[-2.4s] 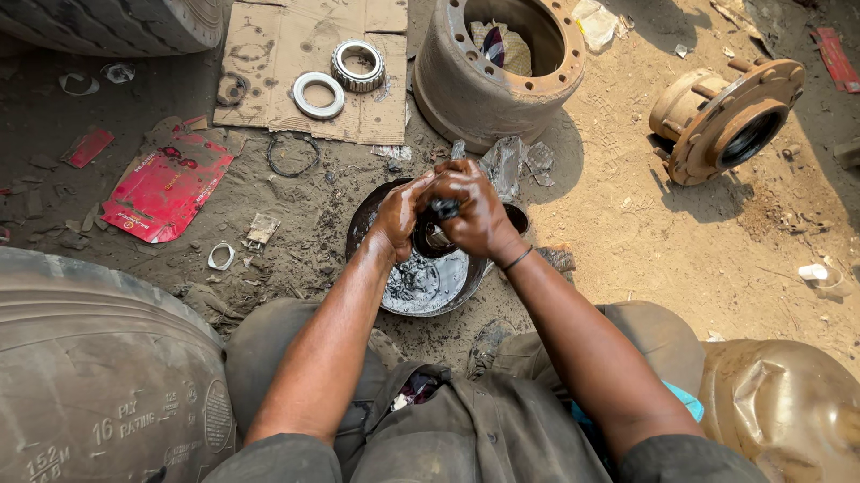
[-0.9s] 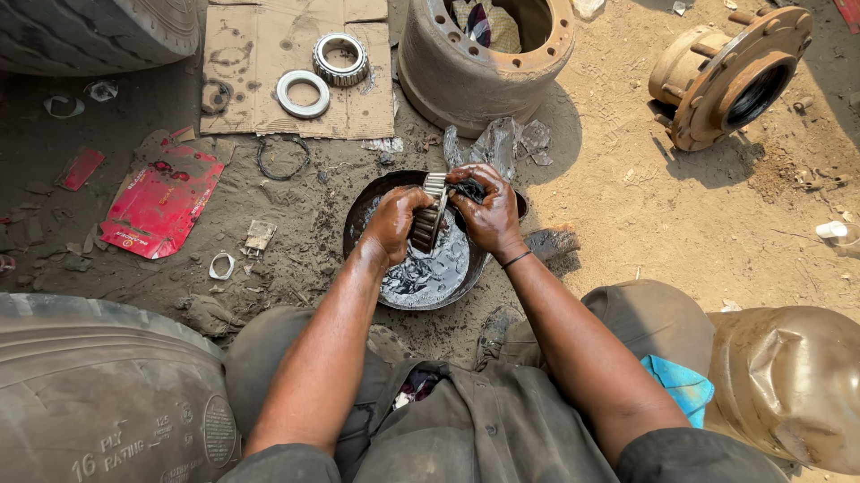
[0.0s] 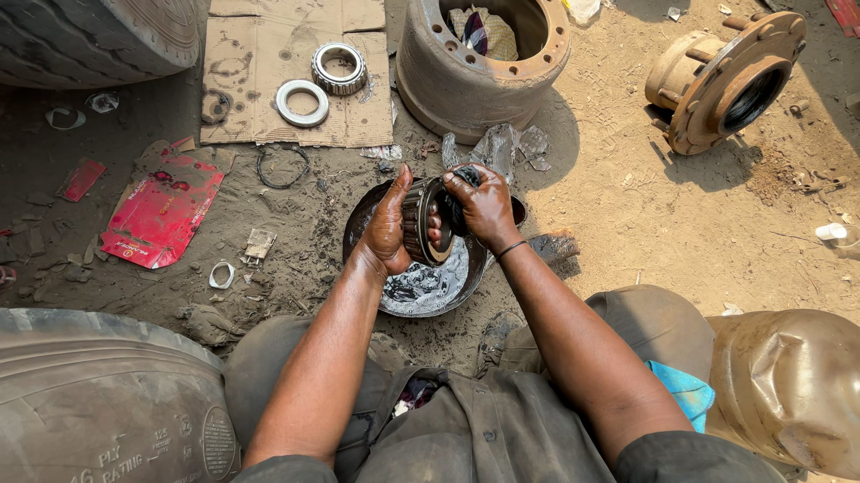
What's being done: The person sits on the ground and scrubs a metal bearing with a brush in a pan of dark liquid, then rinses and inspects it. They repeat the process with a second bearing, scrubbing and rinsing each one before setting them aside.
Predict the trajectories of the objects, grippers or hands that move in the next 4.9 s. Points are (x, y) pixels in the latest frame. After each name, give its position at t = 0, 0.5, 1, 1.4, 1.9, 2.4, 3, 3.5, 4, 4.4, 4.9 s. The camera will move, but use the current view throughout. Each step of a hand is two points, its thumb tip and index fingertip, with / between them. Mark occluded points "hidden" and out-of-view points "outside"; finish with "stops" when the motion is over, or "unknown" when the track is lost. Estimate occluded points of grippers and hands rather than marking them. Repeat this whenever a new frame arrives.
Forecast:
tapered roller bearing: (427, 220) (425, 225) (425, 221) (427, 217) (435, 225) (430, 224) (395, 231) (382, 253) (383, 244) (396, 220) (404, 212)
black oily scrubbing rag: (464, 181) (453, 191) (446, 175) (449, 221) (472, 197) (445, 214) (425, 262) (415, 256) (414, 246) (403, 204) (405, 197)
left hand: (399, 166)/(429, 205) (404, 168)/(431, 203) (400, 172)/(430, 196) (415, 184)/(431, 211) (407, 171)/(445, 195) (413, 173)/(434, 206) (397, 219)/(400, 224) (370, 225)/(384, 234) (378, 227)/(388, 233) (384, 210)/(397, 218) (389, 191)/(395, 232)
right hand: (443, 178)/(448, 181) (437, 181)/(444, 188) (432, 183)/(438, 182) (450, 188)/(438, 194) (461, 187)/(452, 181) (459, 177)/(441, 179) (420, 241)/(433, 248) (417, 276)/(415, 251) (417, 237)/(412, 242) (394, 208)/(399, 196) (412, 187)/(403, 180)

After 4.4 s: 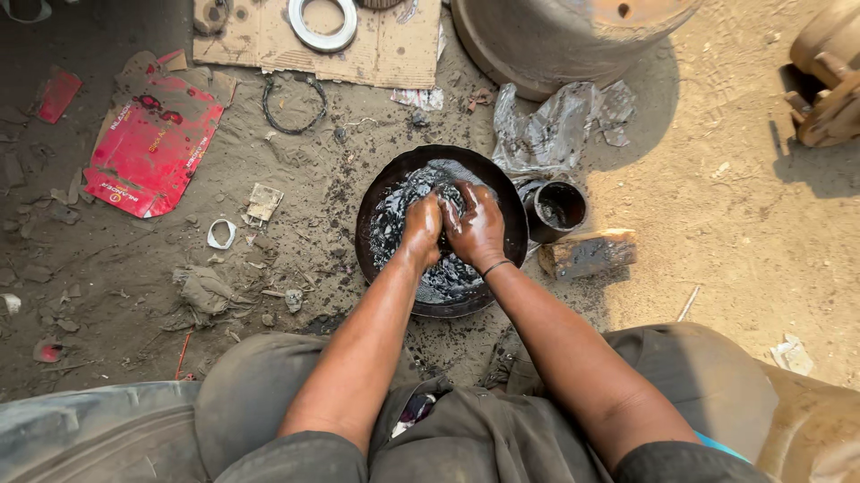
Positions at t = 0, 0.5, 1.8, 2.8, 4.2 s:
tapered roller bearing: (445, 208) (455, 228) (465, 260) (459, 247) (452, 254)
black oily scrubbing rag: (456, 200) (460, 187) (486, 222) (515, 249) (492, 233)
left hand: (432, 194)/(447, 204) (440, 204)/(441, 245) (450, 229)/(445, 264) (399, 199)/(440, 206) (428, 215)/(445, 211)
right hand: (444, 204)/(453, 187) (470, 179)/(461, 163) (492, 200)/(466, 198) (516, 202)/(494, 229) (488, 224)/(485, 211)

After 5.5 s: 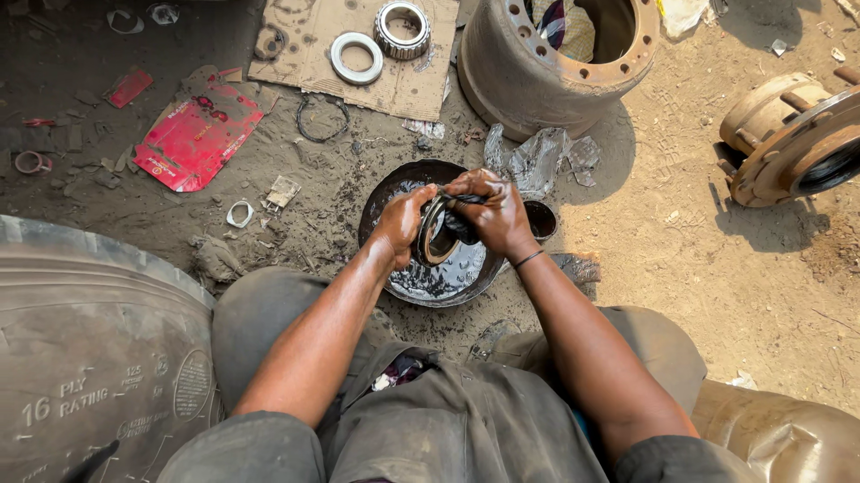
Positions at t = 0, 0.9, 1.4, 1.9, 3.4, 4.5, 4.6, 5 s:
tapered roller bearing: (438, 229) (453, 216) (453, 225) (445, 223) (440, 210) (410, 226) (407, 223) (404, 233)
black oily scrubbing rag: (464, 217) (484, 193) (476, 199) (474, 206) (473, 226) (435, 307) (437, 262) (430, 274)
left hand: (426, 191)/(441, 201) (429, 173)/(435, 188) (454, 221)/(435, 207) (438, 222)/(427, 210) (440, 218)/(442, 197) (397, 197)/(396, 216) (397, 203)/(397, 218) (405, 209)/(410, 223)
right hand: (454, 207)/(451, 199) (474, 199)/(484, 180) (466, 204)/(474, 185) (472, 199)/(470, 191) (471, 199)/(472, 187) (470, 251)/(464, 260) (443, 244)/(434, 251) (469, 223)/(456, 226)

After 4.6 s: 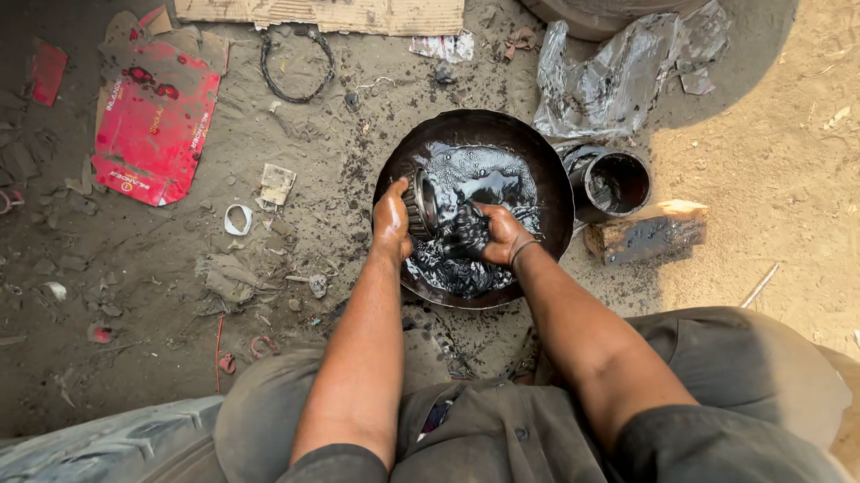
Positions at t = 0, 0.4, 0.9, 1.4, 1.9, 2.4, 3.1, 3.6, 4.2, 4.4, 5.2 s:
tapered roller bearing: (421, 205) (419, 221) (421, 213) (424, 216) (439, 209) (457, 219) (464, 219) (473, 201) (461, 215) (481, 242) (580, 379)
black oily scrubbing rag: (466, 231) (457, 273) (457, 273) (475, 218) (467, 213) (476, 208) (477, 198) (496, 218) (489, 237) (522, 285) hidden
left hand: (403, 186)/(409, 194) (415, 189)/(425, 205) (416, 194)/(430, 203) (423, 197)/(436, 206) (432, 193)/(434, 210) (463, 203)/(460, 228) (459, 181)/(451, 227) (481, 220)/(467, 217) (474, 232)/(449, 233) (497, 267)/(462, 268) (563, 418)/(587, 395)
right hand: (471, 214)/(462, 223) (502, 179)/(486, 181) (476, 185)/(471, 191) (476, 234)/(477, 201) (463, 209)/(459, 206) (477, 196)/(494, 193) (464, 197)/(465, 196) (495, 183)/(474, 177) (494, 214)/(502, 207) (539, 266)/(542, 259) (593, 343)/(572, 359)

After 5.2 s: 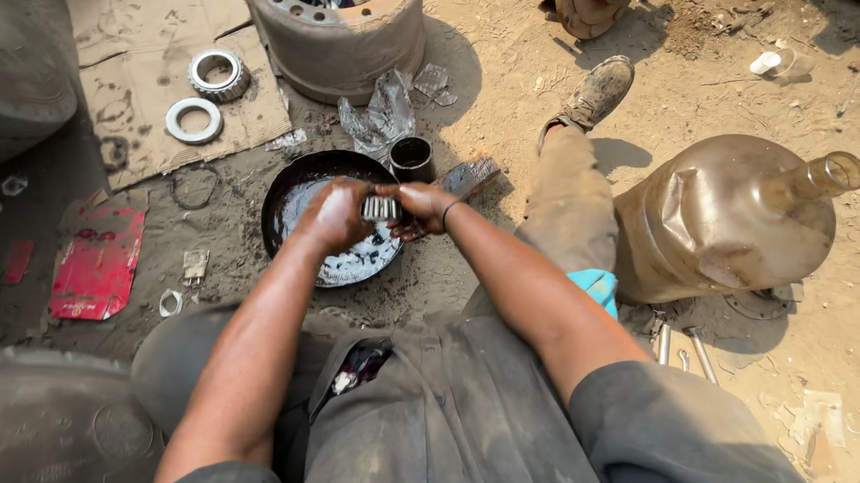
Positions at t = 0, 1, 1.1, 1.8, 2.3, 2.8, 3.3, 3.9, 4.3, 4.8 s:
tapered roller bearing: (380, 208) (458, 153) (465, 120) (446, 200) (507, 78) (460, 171) (460, 204) (499, 116) (442, 217) (442, 168)
grease-stained wooden block: (469, 178) (442, 182) (436, 187) (442, 184) (444, 182) (433, 196) (433, 192) (432, 205) (425, 199) (428, 178)
left hand: (370, 225)/(372, 201) (399, 165)/(390, 157) (407, 173)/(396, 166) (410, 198)/(407, 197) (433, 210)/(406, 186) (428, 218)/(399, 193) (412, 220)/(397, 200) (406, 229)/(397, 222) (408, 222)/(395, 214) (435, 184)/(434, 195)
right hand: (382, 189)/(387, 214) (460, 158)/(470, 126) (470, 126)/(481, 91) (460, 196)/(464, 195) (511, 86)/(505, 73) (470, 167)/(473, 164) (471, 192)/(474, 195) (493, 92)/(486, 104) (464, 207)/(467, 209) (443, 157)/(455, 129)

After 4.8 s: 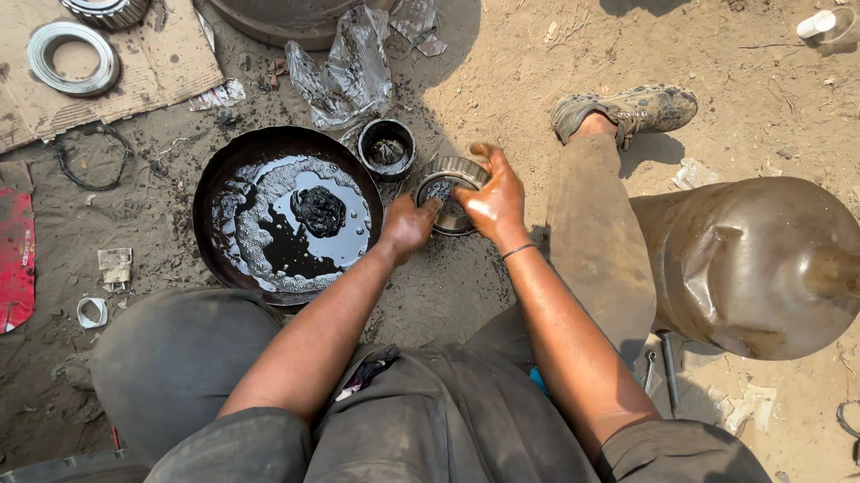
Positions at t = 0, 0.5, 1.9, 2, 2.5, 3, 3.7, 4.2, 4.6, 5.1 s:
tapered roller bearing: (451, 195) (508, 106) (572, 82) (598, 114) (459, 204) (430, 211) (467, 217) (531, 170) (503, 145) (460, 218)
left hand: (440, 207)/(437, 216) (423, 268)/(415, 239) (403, 285)/(416, 249) (404, 284)/(419, 251) (435, 247)/(405, 219) (433, 221)/(442, 238) (403, 296)/(414, 262) (407, 290)/(417, 261) (402, 291)/(409, 271) (410, 301)/(410, 268)
right hand: (457, 194)/(474, 154) (527, 132)/(537, 112) (572, 116)/(564, 95) (566, 115)/(557, 115) (468, 202)/(469, 187) (437, 211)/(443, 199) (469, 214)/(468, 207) (539, 154)/(511, 161) (520, 160)/(524, 167) (464, 215)/(462, 217)

